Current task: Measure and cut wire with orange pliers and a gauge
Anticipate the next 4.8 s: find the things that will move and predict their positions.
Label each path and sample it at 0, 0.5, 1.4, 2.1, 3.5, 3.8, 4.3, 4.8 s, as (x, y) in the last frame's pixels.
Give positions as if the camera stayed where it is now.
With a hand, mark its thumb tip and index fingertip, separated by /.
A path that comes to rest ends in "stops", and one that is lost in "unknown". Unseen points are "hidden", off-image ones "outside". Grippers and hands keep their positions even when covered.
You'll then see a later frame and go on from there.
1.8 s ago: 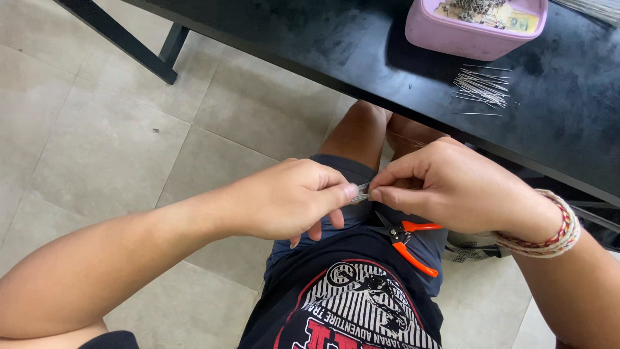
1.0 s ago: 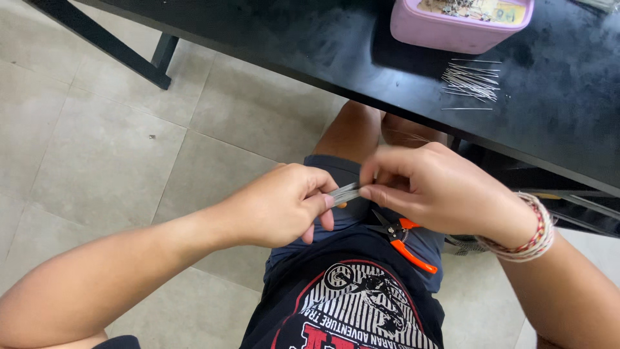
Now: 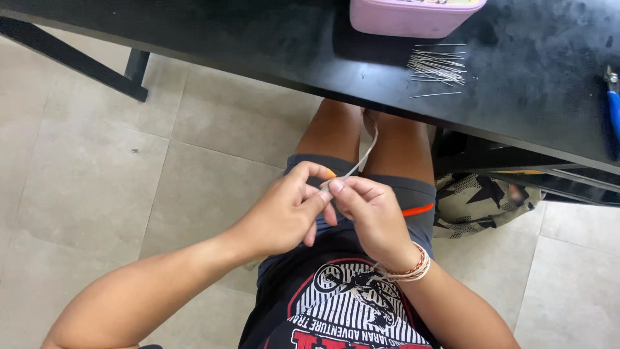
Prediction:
orange-handled cutting pliers: (415, 210) (392, 225) (364, 220) (365, 224) (395, 237) stops
steel ruler gauge: (325, 188) (313, 186) (328, 192) (330, 197) hidden (399, 112) (409, 146) (443, 152)
bundle of long thin wires: (360, 163) (340, 161) (356, 171) (357, 173) (365, 156) (418, 133) (433, 176) (446, 220)
left hand: (321, 193)/(327, 175) (311, 189)/(315, 194) (326, 194)/(329, 202) (330, 198)/(328, 206) (446, 58)/(491, 24) (393, 123)/(412, 103) (464, 151)/(468, 143) (515, 169)/(492, 186)
right hand: (333, 185)/(329, 195) (394, 251)/(407, 211) (365, 231)/(352, 204) (364, 236)/(357, 215) (376, 151)/(371, 143) (394, 150)/(391, 143) (405, 192)/(397, 188) (466, 189)/(447, 173)

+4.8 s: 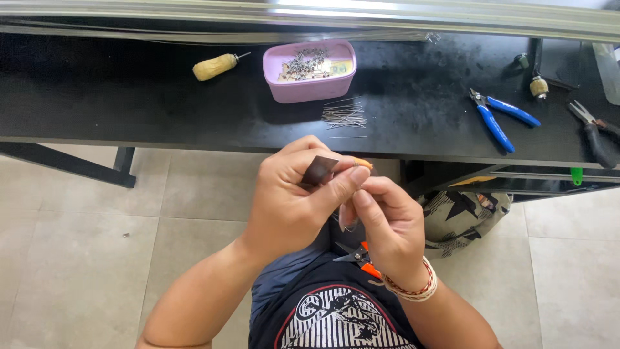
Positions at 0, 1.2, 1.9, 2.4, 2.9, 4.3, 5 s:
steel ruler gauge: (319, 171) (318, 161) (341, 159) (258, 237) (248, 246) (278, 235) (276, 235)
bundle of long thin wires: (346, 218) (354, 217) (325, 213) (308, 211) (282, 228) (289, 228) (309, 200)
left hand: (363, 172)/(357, 187) (366, 172)/(386, 139) (363, 157)/(357, 159) (269, 213)/(287, 218) (258, 211)/(265, 257) (269, 238)/(271, 258) (267, 242)/(277, 239)
right hand: (362, 194)/(349, 187) (379, 177)/(371, 168) (369, 181)/(361, 178) (317, 210)/(314, 216) (295, 224)/(302, 234) (297, 227)/(302, 222) (291, 217)/(298, 238)

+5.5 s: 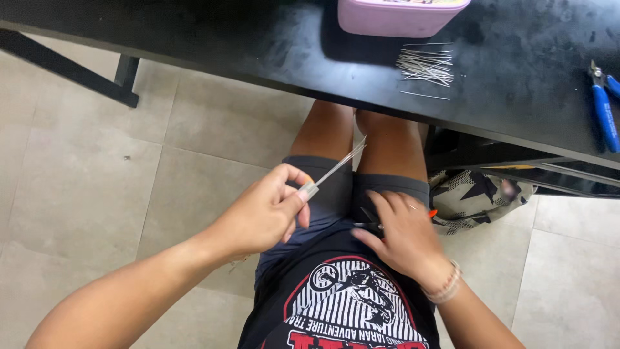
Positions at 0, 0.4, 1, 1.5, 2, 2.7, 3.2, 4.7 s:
orange-handled cutting pliers: (380, 223) (406, 218) (353, 210) (353, 213) (354, 219) (386, 239) (394, 242) (394, 242)
steel ruler gauge: (306, 192) (312, 182) (322, 193) (323, 195) (324, 200) (347, 117) (368, 46) (438, 162)
bundle of long thin wires: (335, 168) (343, 159) (352, 172) (352, 174) (354, 177) (393, 157) (393, 157) (451, 202)
left hand: (303, 194)/(309, 187) (314, 184)/(310, 193) (320, 196)/(320, 202) (320, 199)/(323, 205) (322, 202)/(322, 210) (333, 145)/(345, 143) (434, 67)/(461, 73) (500, 182)/(504, 160)
right hand: (355, 231)/(367, 193) (403, 241)/(401, 203) (355, 225)/(338, 201) (354, 226)/(340, 201) (354, 234)/(347, 210) (375, 254)/(372, 228) (395, 179)/(402, 143) (411, 226)/(397, 220)

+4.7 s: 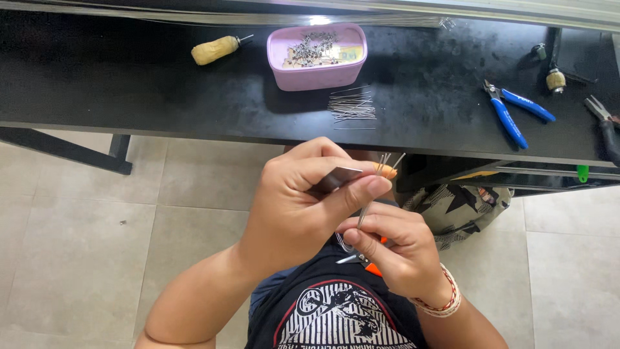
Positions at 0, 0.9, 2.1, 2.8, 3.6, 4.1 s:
orange-handled cutting pliers: (368, 261) (379, 252) (492, 239) (489, 233) (490, 233) (495, 237)
steel ruler gauge: (336, 178) (335, 181) (369, 235) (375, 237) (383, 238) (392, 241)
bundle of long thin wires: (364, 208) (382, 153) (418, 189) (418, 192) (424, 191) (432, 194)
left hand: (380, 186)/(382, 170) (378, 170)/(379, 165) (407, 206)/(403, 197) (407, 207)/(403, 199) (413, 206)/(408, 197) (417, 206)/(414, 202)
right hand: (348, 235)/(338, 232) (378, 272)/(380, 232) (465, 240)/(477, 185) (463, 238)/(478, 183) (465, 239)/(479, 185) (470, 237)/(484, 192)

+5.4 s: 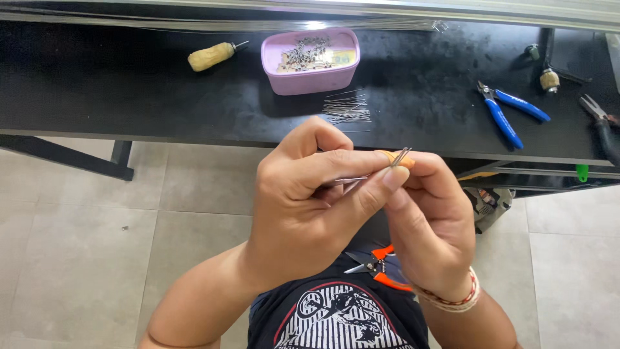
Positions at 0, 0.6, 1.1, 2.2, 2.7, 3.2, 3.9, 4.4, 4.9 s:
steel ruler gauge: (347, 180) (409, 132) (474, 140) (435, 148) (281, 184) (282, 227) (320, 238) (336, 256) (312, 264)
bundle of long thin wires: (399, 159) (401, 162) (375, 229) hidden (427, 158) (511, 209) (344, 228) (350, 251) (353, 243)
left hand: (395, 178)/(394, 155) (368, 152)/(385, 120) (445, 157)/(449, 127) (391, 167)/(390, 107) (270, 203)/(278, 186) (277, 191)/(308, 214) (324, 205)/(313, 268) (323, 257)/(322, 280) (298, 272)/(297, 286)
right hand: (396, 191)/(390, 166) (407, 178)/(386, 171) (416, 179)/(404, 176) (404, 156)/(400, 165) (458, 153)/(443, 151) (471, 210)/(494, 234) (365, 232)/(371, 242) (362, 258)/(366, 263) (359, 244)/(351, 227)

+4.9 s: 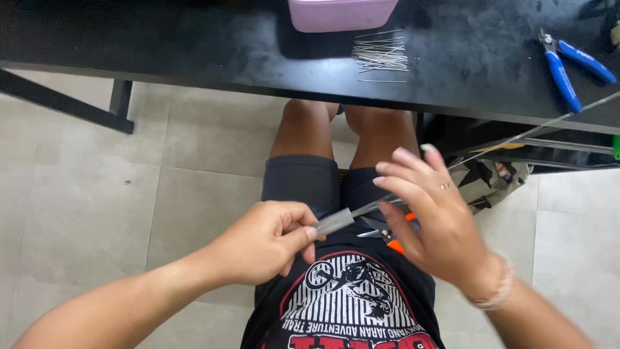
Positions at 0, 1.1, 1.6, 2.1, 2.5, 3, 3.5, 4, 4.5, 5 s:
orange-handled cutting pliers: (390, 235) (390, 235) (390, 235) (390, 235) (390, 235) (390, 235) (390, 235) (402, 229) (431, 199) (329, 176)
steel ruler gauge: (329, 224) (350, 224) (360, 247) (291, 246) (277, 239) (215, 265) (231, 277) (223, 259) (289, 192) (303, 179)
bundle of long thin wires: (376, 205) (409, 189) (539, 142) (359, 204) (349, 194) (268, 181) (293, 194) (298, 186) (322, 155) (325, 153)
blue-handled flush cutters: (566, 61) (566, 61) (566, 61) (566, 61) (546, 19) (546, 9) stops
left hand: (313, 231)/(312, 246) (345, 224)/(354, 204) (354, 263)/(369, 242) (287, 248)/(294, 251) (275, 241)/(280, 242) (234, 229)/(239, 227) (257, 240)/(261, 237) (255, 227)/(262, 224) (297, 182)/(303, 179) (303, 178)/(306, 182)
right hand: (386, 205)/(378, 186) (362, 217)/(348, 214) (367, 259)/(358, 249) (545, 159)/(538, 149) (571, 28)/(576, 8) (575, 22)/(572, 6) (389, 249)/(396, 203) (397, 248)/(400, 212) (444, 225)/(412, 192) (347, 203)/(334, 193)

